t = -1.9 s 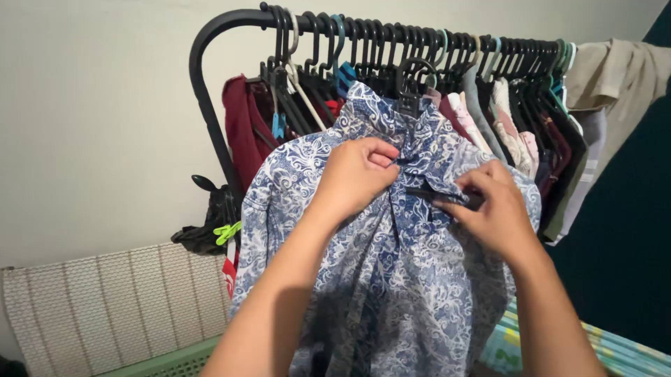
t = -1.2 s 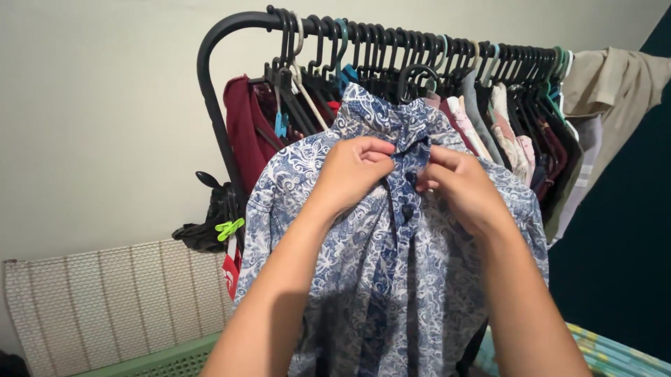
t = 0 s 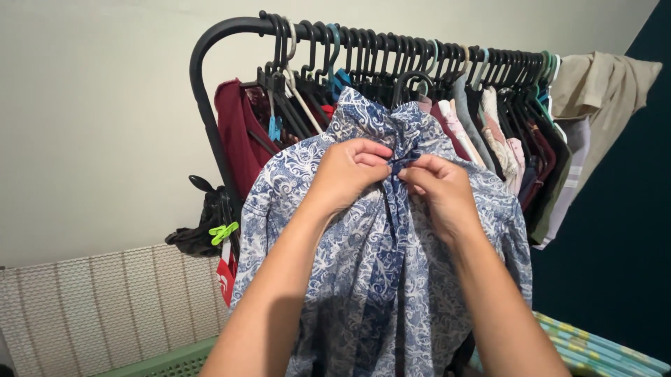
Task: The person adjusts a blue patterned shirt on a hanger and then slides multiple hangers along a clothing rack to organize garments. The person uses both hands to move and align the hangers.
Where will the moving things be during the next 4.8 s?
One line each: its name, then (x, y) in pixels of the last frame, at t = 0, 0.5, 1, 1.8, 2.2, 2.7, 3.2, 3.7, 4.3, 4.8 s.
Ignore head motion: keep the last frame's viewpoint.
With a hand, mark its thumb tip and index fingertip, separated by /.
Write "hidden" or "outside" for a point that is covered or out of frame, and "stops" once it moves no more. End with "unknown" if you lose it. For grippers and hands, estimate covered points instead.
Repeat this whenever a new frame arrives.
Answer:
left hand: (394, 174)/(390, 152) (400, 175)/(392, 152) (395, 175)/(393, 150) (395, 176)/(392, 148) (399, 179)/(387, 157) (399, 184)/(391, 166) (400, 180)/(395, 172) (389, 179)/(391, 173) (392, 185)/(388, 170) (389, 181)/(382, 158)
right hand: (403, 176)/(405, 165) (402, 178)/(407, 173) (406, 176)/(410, 174) (406, 177)/(411, 179) (397, 180)/(401, 179) (404, 176)/(407, 179) (405, 178)/(407, 179) (405, 183)/(405, 177) (402, 178)/(413, 172) (405, 178)/(409, 170)

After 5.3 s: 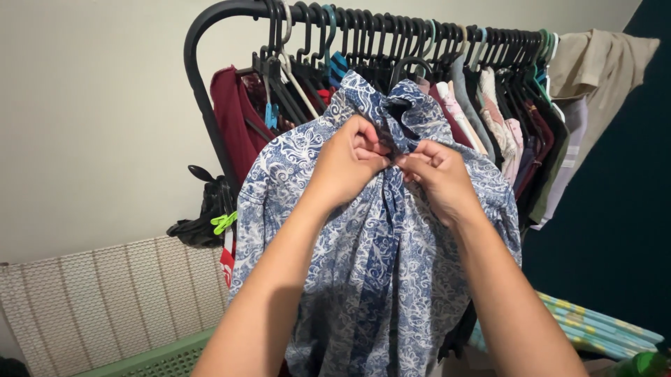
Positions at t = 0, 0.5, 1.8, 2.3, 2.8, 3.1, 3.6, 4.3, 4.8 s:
left hand: (387, 164)/(377, 139) (388, 162)/(376, 136) (369, 123)/(344, 91) (366, 127)/(342, 95) (364, 129)/(340, 95) (364, 130)/(341, 96) (365, 130)/(342, 95) (387, 158)/(348, 97) (383, 166)/(346, 97)
right hand: (403, 163)/(405, 155) (399, 164)/(405, 154) (417, 132)/(414, 95) (414, 130)/(415, 102) stops

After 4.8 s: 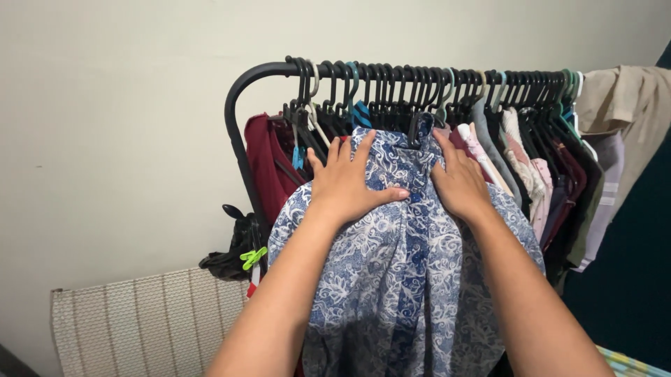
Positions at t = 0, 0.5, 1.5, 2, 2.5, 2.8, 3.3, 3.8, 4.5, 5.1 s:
blue patterned shirt on a black hanger: (405, 262) (403, 260) (402, 261) (402, 261) (400, 259) (398, 266) (408, 279) (372, 287) (242, 261) (235, 280)
left hand: (407, 194)/(372, 132) (407, 193)/(371, 132) (405, 192)/(370, 132) (400, 200)/(371, 129) (381, 194)/(357, 162) (357, 180)/(355, 166) (371, 206)/(356, 176) (361, 196)/(362, 198) (176, 140)/(158, 147) (241, 150)/(233, 155)
right hand: (437, 163)/(437, 135) (435, 163)/(435, 134) (436, 164)/(434, 135) (435, 165)/(435, 136) (426, 150)/(448, 143) (447, 155)/(453, 161) (443, 153)/(458, 166) (401, 154)/(413, 164) (366, 192)/(370, 175) (317, 191)/(328, 167)

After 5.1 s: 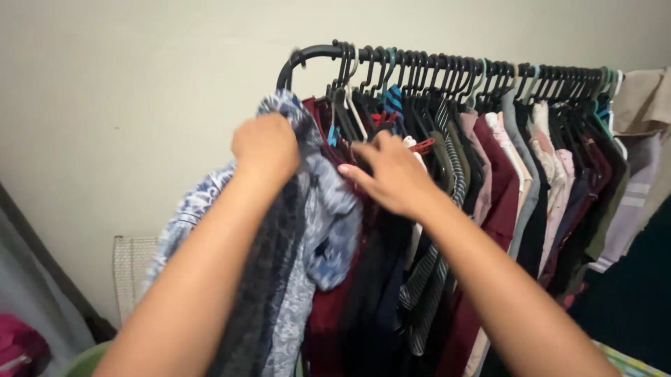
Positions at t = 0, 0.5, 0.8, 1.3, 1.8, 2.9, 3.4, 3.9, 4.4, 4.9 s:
blue patterned shirt on a black hanger: (267, 246) (309, 255) (348, 234) (343, 221) (331, 222) (357, 219) (358, 220) (358, 226) (345, 229) (349, 232)
left hand: (281, 132)/(274, 137) (363, 172)/(353, 175) (354, 111)/(344, 112) (333, 99)/(331, 103) (331, 109)/(325, 112) (357, 109)/(349, 115) (342, 108)/(344, 117) (350, 110)/(339, 121) (331, 250)/(322, 231) (329, 265)/(330, 263)
right hand: (344, 171)/(356, 151) (362, 179)/(366, 150) (361, 162)/(373, 150) (368, 175)/(373, 163) (368, 177)/(365, 149) (384, 158)/(381, 140) (374, 155)/(377, 143) (381, 163)/(374, 142) (382, 165)/(371, 143) (380, 169)/(372, 142)

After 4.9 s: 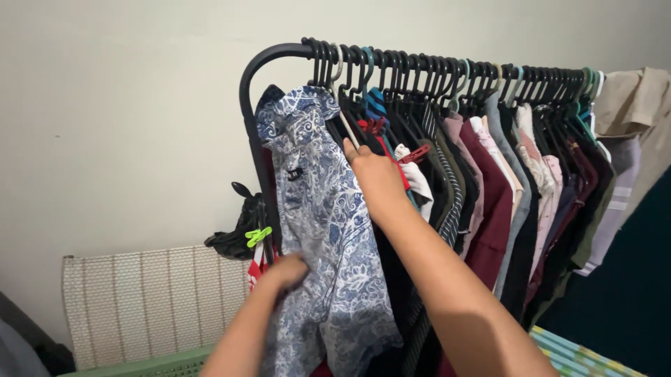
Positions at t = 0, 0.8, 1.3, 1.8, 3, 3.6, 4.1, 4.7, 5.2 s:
blue patterned shirt on a black hanger: (325, 232) (327, 237) (328, 228) (331, 212) (279, 224) (294, 227) (292, 229) (288, 232) (298, 236)
left hand: (305, 269)/(306, 266) (338, 166)/(334, 122) (292, 111)/(267, 113) (310, 113)/(291, 64) (295, 113)/(297, 93) (303, 115)/(295, 90) (298, 111)/(293, 91) (296, 111)/(294, 92) (312, 109)/(284, 68)
right hand: (357, 169)/(348, 141) (351, 176)/(351, 142) (360, 176)/(354, 137) (357, 177)/(354, 136) (290, 176)/(292, 170) (294, 191)/(297, 194) (305, 174)/(299, 174) (305, 217)/(306, 220) (300, 228)/(297, 218)

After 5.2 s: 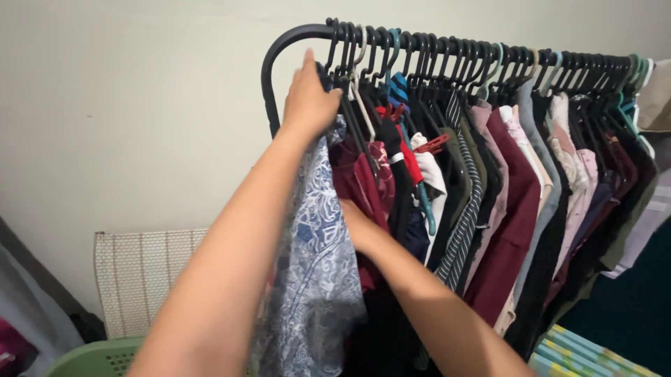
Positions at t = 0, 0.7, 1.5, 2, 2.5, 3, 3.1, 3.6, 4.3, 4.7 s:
blue patterned shirt on a black hanger: (315, 230) (333, 228) (339, 232) (345, 231) stops
left hand: (335, 93)/(306, 48) (350, 128)/(337, 86) (379, 118)/(373, 98) (405, 114)/(392, 89) (433, 138)/(421, 120) (434, 139)/(422, 121) stops
right hand: (319, 221)/(316, 210) (370, 169)/(376, 168) (385, 137)/(384, 97) (419, 120)/(420, 120) (485, 113)/(511, 86) (506, 112)/(520, 109) (520, 129)/(542, 114) (522, 132)/(539, 126) (526, 131)/(545, 122) (553, 147)/(573, 132)

